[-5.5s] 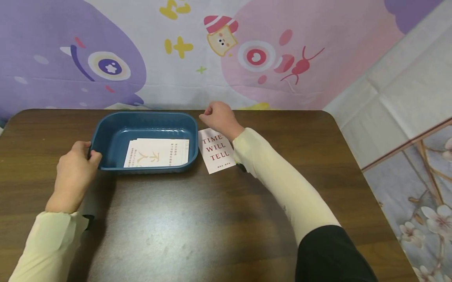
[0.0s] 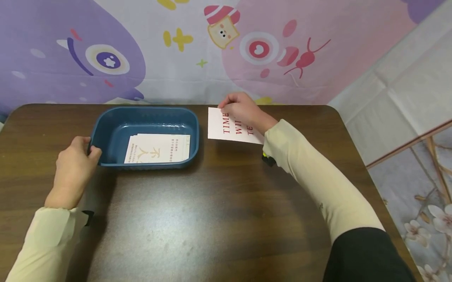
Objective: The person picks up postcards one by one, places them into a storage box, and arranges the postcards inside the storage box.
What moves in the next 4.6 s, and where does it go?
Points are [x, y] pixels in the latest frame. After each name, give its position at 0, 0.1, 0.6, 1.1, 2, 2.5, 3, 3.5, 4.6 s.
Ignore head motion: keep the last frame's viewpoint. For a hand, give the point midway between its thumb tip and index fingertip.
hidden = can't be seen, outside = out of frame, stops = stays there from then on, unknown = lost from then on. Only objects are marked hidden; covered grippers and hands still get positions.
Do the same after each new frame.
white "TIME WILL TELL" postcard: [236, 126] [234, 126] [226, 124] [214, 124] [196, 123] [183, 123] [171, 124] [160, 125] [147, 132]
right hand: [219, 110] [218, 110] [208, 109] [197, 109] [180, 108] [167, 109] [157, 109] [148, 109] [134, 115]

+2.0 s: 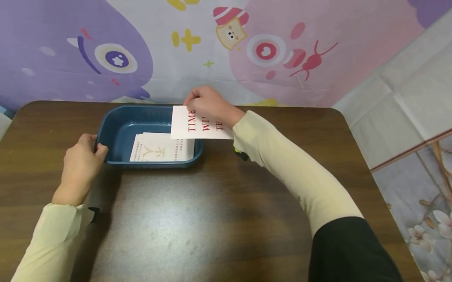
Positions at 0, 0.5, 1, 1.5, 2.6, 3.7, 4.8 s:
white "TIME WILL TELL" postcard: [202, 123] [189, 123] [178, 124] [167, 125] [153, 131] [153, 139] [157, 149]
right hand: [187, 108] [174, 108] [164, 109] [155, 108] [141, 114] [143, 122] [147, 133]

